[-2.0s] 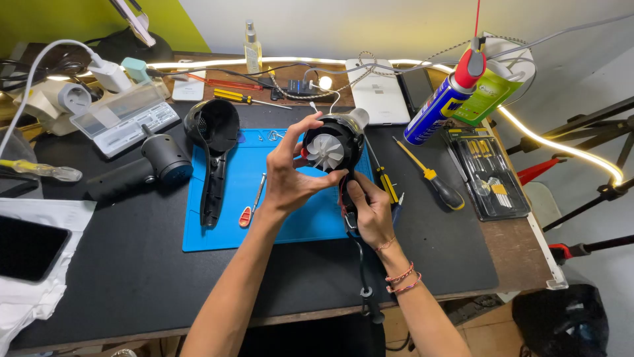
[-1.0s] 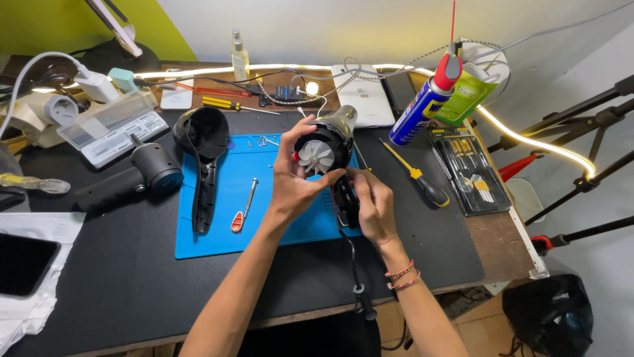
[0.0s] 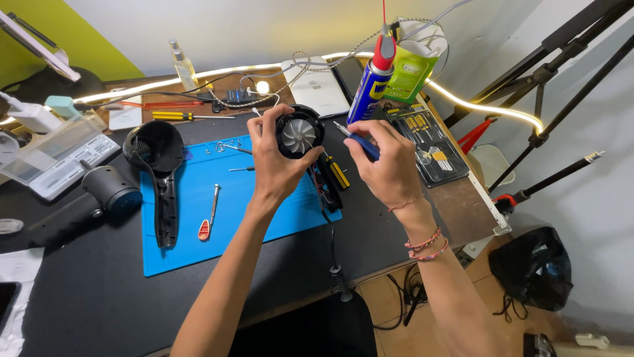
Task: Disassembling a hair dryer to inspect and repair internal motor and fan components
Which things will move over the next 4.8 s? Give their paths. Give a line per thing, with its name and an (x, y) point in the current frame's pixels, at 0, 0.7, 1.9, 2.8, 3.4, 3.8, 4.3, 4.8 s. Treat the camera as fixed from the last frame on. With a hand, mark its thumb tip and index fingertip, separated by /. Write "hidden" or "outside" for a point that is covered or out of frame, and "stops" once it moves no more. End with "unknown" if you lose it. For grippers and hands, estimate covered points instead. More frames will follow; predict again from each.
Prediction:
small blue-handled screwdriver: (361, 143) (329, 128) hidden (321, 128) (326, 124) (329, 122) (347, 150) (345, 155)
right hand: (348, 138)/(348, 129) (325, 126)/(319, 121) (325, 127)/(323, 128) (341, 121)/(338, 123) (330, 129)/(336, 129) (321, 123)/(342, 130) (343, 158)/(353, 158) (332, 159)/(344, 156)

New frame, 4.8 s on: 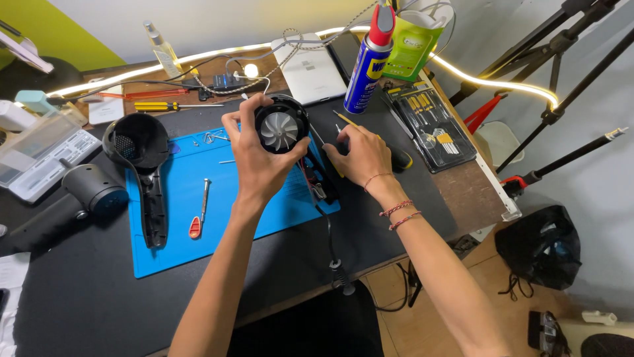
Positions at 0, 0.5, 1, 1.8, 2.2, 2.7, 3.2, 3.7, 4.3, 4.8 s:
black hair dryer body with exposed fan: (282, 128) (283, 127) (260, 147) (234, 163) (234, 165) (234, 165) (234, 165) (242, 161) (277, 148) (289, 148)
thin silver precision screwdriver: (205, 198) (205, 198) (205, 198) (205, 198) (205, 198) (194, 194) (174, 205) (243, 137) (315, 145) (318, 139)
left hand: (308, 142)/(268, 100) (306, 143)/(267, 100) (281, 158)/(232, 126) (153, 197)/(144, 193) (127, 226)/(133, 224) (130, 229)/(136, 227) (138, 229)/(142, 227) (247, 199)/(208, 150) (280, 173)/(255, 120) (286, 175)/(269, 120)
right hand: (327, 148)/(341, 143) (323, 149)/(334, 145) (291, 167)/(294, 127) (231, 188)/(219, 163) (211, 215)/(187, 211) (200, 212)/(190, 215) (175, 207)/(172, 205) (246, 151)/(246, 144) (315, 150)/(318, 154) (319, 141)/(323, 150)

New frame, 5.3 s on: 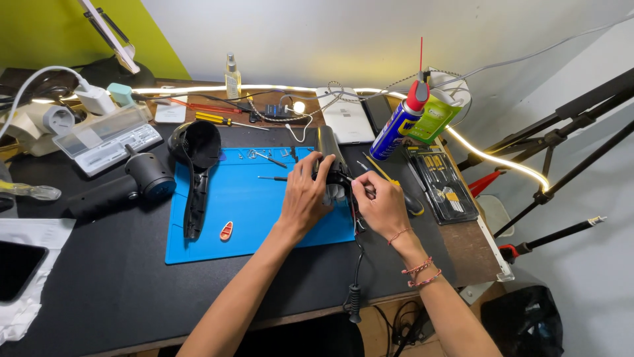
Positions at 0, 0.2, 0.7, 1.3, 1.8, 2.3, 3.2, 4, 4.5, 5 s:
black hair dryer body with exposed fan: (333, 175) (335, 175) (339, 179) (337, 179) (337, 181) (336, 180) (336, 181) (343, 181) stops
left hand: (322, 197)/(332, 155) (329, 200)/(334, 156) (331, 200)/(337, 152) (329, 200)/(334, 152) (328, 201)/(334, 153) (329, 202)/(333, 154) (328, 202)/(335, 159) (337, 201)/(341, 161) stops
right hand: (355, 182)/(356, 188) (358, 181)/(359, 185) (368, 172)/(367, 169) (366, 175)/(364, 174) (366, 175)/(365, 173) (357, 178)/(358, 174) (355, 186)/(361, 187) (368, 189)/(366, 183) (364, 172)/(373, 188) (367, 184)/(374, 190)

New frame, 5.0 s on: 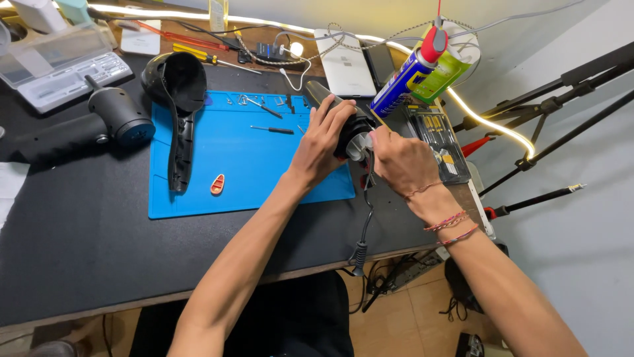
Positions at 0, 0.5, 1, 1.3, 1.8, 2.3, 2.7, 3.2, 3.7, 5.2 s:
black hair dryer body with exposed fan: (353, 135) (354, 134) (354, 134) (354, 134) (354, 135) (354, 137) (349, 138) (352, 138) (351, 138) (362, 126)
small blue-handled screwdriver: hidden (380, 128) (378, 128) (377, 128) (378, 130) (379, 132) (376, 132) (372, 132) hidden (393, 131)
left hand: (342, 152)/(357, 109) (340, 152)/(357, 109) (342, 152)/(356, 110) (342, 152)/(357, 108) (341, 154)/(357, 111) (342, 155)/(357, 112) (342, 156)/(354, 116) (342, 153)/(354, 115) (342, 153)/(355, 113) (352, 151)/(371, 94)
right hand: (380, 138)/(386, 145) (380, 127)/(387, 140) (381, 137)/(389, 145) (382, 129)/(379, 147) (391, 142)/(388, 145) (380, 134)/(387, 142) (382, 144)/(380, 147) (376, 139)/(381, 140) (373, 129)/(369, 144) (389, 135)/(387, 124)

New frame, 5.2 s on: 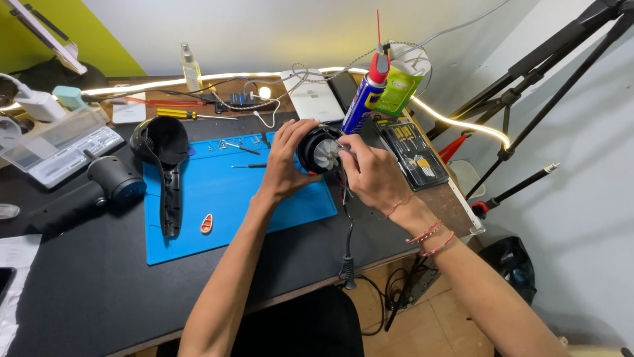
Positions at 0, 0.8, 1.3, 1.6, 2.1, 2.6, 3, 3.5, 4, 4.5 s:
small blue-handled screwdriver: (346, 150) (338, 168) (338, 168) (336, 169) (336, 171) (326, 177) (328, 172) hidden hidden hidden
left hand: (320, 173)/(321, 122) (327, 173)/(333, 117) (327, 173)/(333, 119) (328, 173)/(332, 118) (326, 173)/(332, 119) (325, 172)/(328, 123) stops
right hand: (343, 154)/(340, 144) (345, 173)/(346, 171) (347, 174)/(348, 174) (343, 174)/(344, 174) (343, 174)/(345, 176) (347, 185)/(336, 177) (327, 172)/(336, 187) (330, 180)/(331, 178) (325, 167)/(335, 182) (329, 175)/(336, 181)

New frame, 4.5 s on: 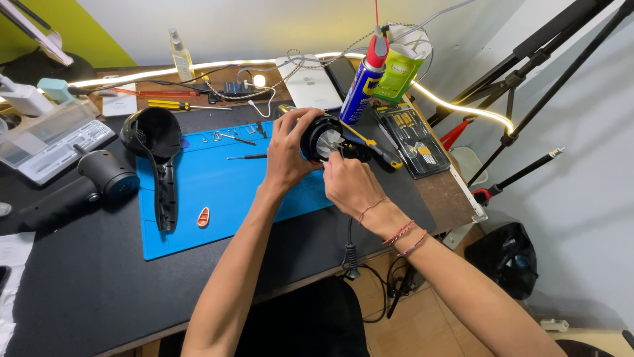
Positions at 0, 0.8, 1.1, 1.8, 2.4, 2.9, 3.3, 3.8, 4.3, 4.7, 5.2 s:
black hair dryer body with exposed fan: (325, 139) (315, 149) (314, 150) (314, 150) (315, 151) (308, 152) (300, 151) (288, 145) (312, 131) (317, 124) (308, 127)
small blue-handled screwdriver: hidden (355, 148) (350, 145) (342, 138) (335, 138) (346, 137) (345, 137) (340, 133) hidden hidden hidden
left hand: (317, 162)/(322, 113) (311, 168)/(316, 121) (311, 168)/(314, 122) (311, 170)/(313, 125) (312, 168)/(313, 124) (303, 169)/(308, 125) (293, 168)/(303, 121) (279, 169)/(283, 106) (282, 152)/(262, 110) (327, 177)/(307, 163) (325, 178)/(309, 165)
right hand: (326, 165)/(334, 171) (352, 146)/(353, 146) (350, 144)/(349, 145) (345, 148)/(345, 151) (335, 139)/(342, 157) (355, 144)/(350, 155) (353, 142)/(358, 147) (337, 143)/(327, 138) (331, 156)/(312, 168) (336, 159)/(321, 172) (331, 167)/(314, 157)

